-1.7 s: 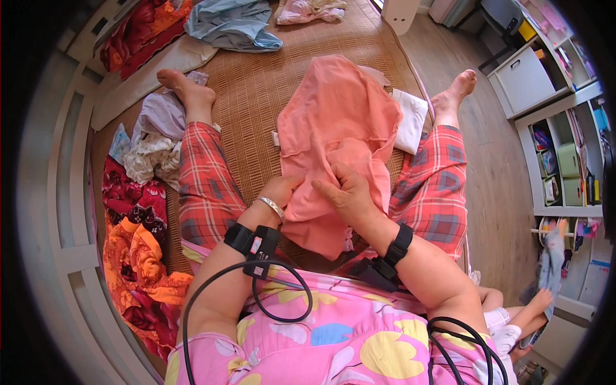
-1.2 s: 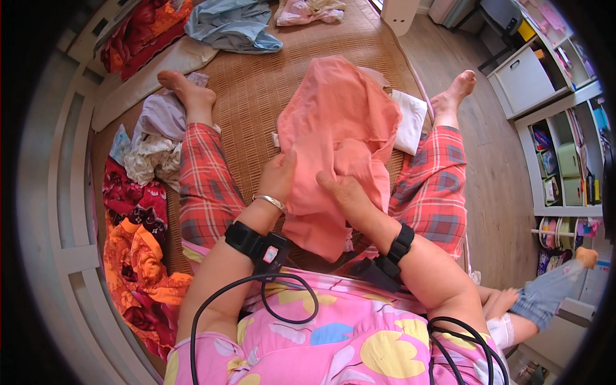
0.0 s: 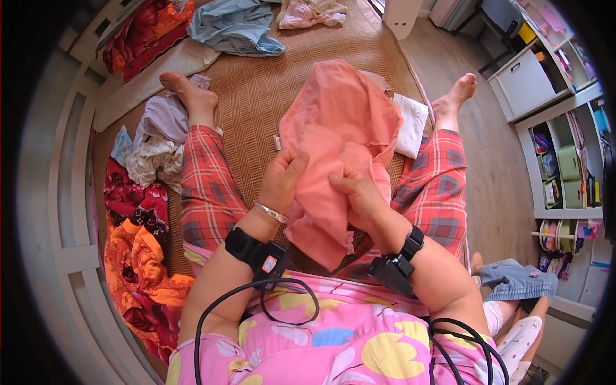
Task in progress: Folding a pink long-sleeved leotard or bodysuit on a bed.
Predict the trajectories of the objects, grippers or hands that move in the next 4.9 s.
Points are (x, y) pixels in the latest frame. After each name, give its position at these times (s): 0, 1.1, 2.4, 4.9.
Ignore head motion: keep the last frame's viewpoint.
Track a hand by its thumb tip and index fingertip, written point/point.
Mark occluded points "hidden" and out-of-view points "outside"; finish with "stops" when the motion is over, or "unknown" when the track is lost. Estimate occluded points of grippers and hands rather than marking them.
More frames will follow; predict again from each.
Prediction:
coral pink long-sleeved leotard: (337, 154) (338, 154) (317, 158) (294, 142)
left hand: (302, 156)/(306, 159) (308, 157)/(324, 161) (187, 58)/(192, 64) (340, 198)/(328, 194)
right hand: (330, 170)/(320, 170) (328, 196)/(321, 189) (364, 120)/(365, 126) (370, 168)/(376, 161)

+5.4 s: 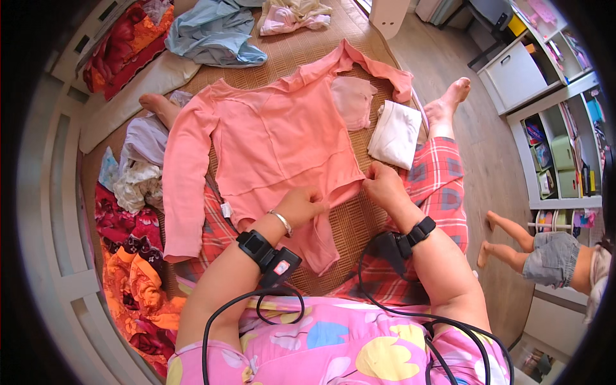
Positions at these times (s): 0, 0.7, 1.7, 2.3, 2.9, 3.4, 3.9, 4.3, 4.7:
coral pink long-sleeved leotard: (284, 152) (277, 145) (328, 156) (339, 184) (348, 182) (345, 189) (339, 192) (349, 200) (345, 215)
left hand: (327, 207)/(317, 208) (323, 183)/(314, 193) (333, 177)/(329, 174) (362, 277)/(365, 281) (341, 216)/(347, 215) (324, 233)/(314, 230) (354, 233)/(362, 228) (363, 270)/(371, 269) (322, 203)/(317, 201)
right hand: (368, 180)/(370, 179) (345, 187)/(352, 188) (343, 196)/(342, 188) (349, 187)/(347, 175) (359, 185)/(355, 169) (356, 203)/(354, 191) (334, 196)/(336, 202) (321, 176)/(326, 179) (305, 203)/(310, 205)

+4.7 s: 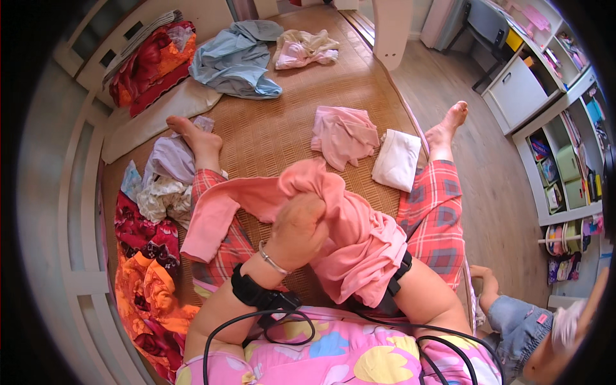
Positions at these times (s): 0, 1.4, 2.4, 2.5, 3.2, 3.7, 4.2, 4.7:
coral pink long-sleeved leotard: (345, 226) (340, 221) (345, 226) (341, 225) (353, 213) (318, 218) (302, 210) (280, 213)
left hand: (326, 217)/(322, 215) (333, 243)/(326, 242) (334, 228)/(336, 229) (322, 215)/(322, 213) (358, 255)/(353, 239) (278, 173)/(279, 175) (184, 176)/(187, 178) (183, 170)/(184, 174)

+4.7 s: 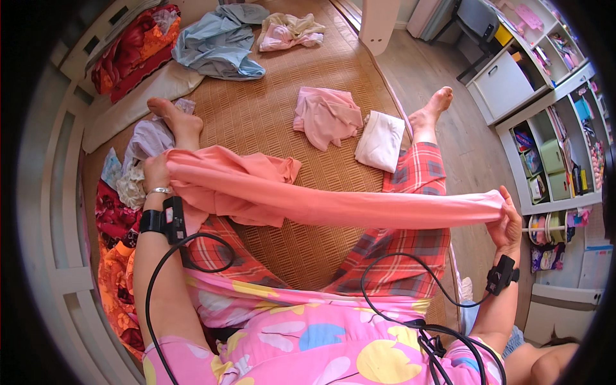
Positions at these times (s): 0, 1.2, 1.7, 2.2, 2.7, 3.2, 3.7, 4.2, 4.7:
coral pink long-sleeved leotard: (265, 193) (267, 174) (269, 175) (269, 175) (258, 164) (286, 179) (271, 174) (267, 172) (286, 148)
left hand: (166, 153)/(167, 158) (347, 223)/(350, 187) (348, 244)/(350, 233) (334, 260)/(337, 246) (317, 222)/(318, 213) (278, 186)/(273, 189) (240, 170)/(241, 183) (245, 182)/(247, 183) (204, 144)/(210, 137)
right hand: (505, 207)/(501, 188) (372, 227)/(367, 206) (369, 235)/(367, 221) (366, 259)/(361, 250) (375, 235)/(377, 225) (509, 151)/(508, 155) (403, 179)/(405, 152) (289, 180)/(295, 168) (402, 140)/(389, 153)

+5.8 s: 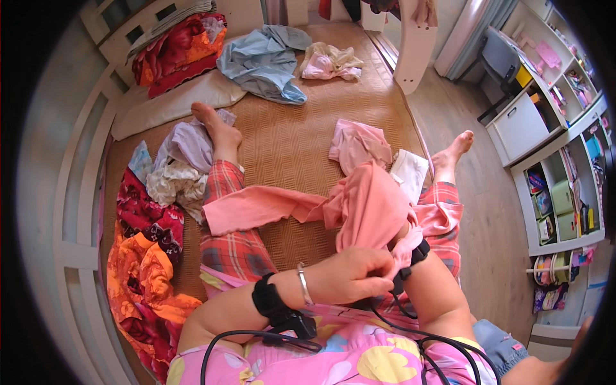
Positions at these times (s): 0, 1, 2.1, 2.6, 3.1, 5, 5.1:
coral pink long-sleeved leotard: (368, 210) (371, 236) (383, 237) (379, 244) (374, 250) (386, 246) (386, 247)
left hand: (390, 281)/(380, 274) (344, 210)/(339, 208) (374, 270)/(370, 272) (290, 189)/(300, 206) (298, 161)/(300, 164) (358, 263)/(356, 267) (356, 263)/(355, 267)
right hand: (351, 203)/(350, 194) (342, 219)/(333, 209) outside/(503, 384) (390, 265)/(388, 261) (361, 261)/(365, 250) outside/(494, 343) outside/(496, 344)

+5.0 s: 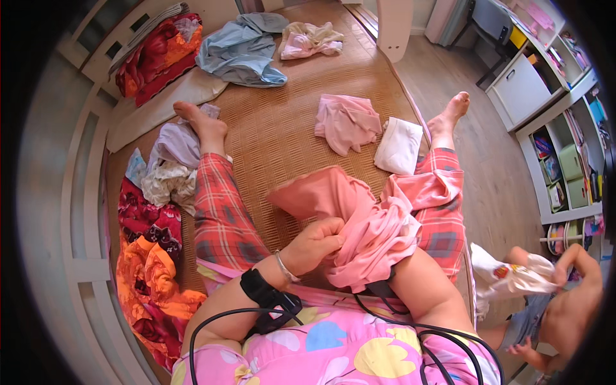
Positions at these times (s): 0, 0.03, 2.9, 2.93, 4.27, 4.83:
coral pink long-sleeved leotard: (364, 219) (364, 220) (354, 229) (356, 227) (342, 215) (318, 198)
left hand: (347, 240)/(345, 245) (345, 240)/(344, 245) (315, 224)/(314, 224) (311, 220)/(311, 220) (190, 173)/(194, 174) (139, 177)/(143, 172)
right hand: outside/(493, 343) outside/(496, 345) (297, 201)/(298, 200) (298, 197)/(299, 197) (507, 302)/(501, 281) (526, 203)/(518, 191)

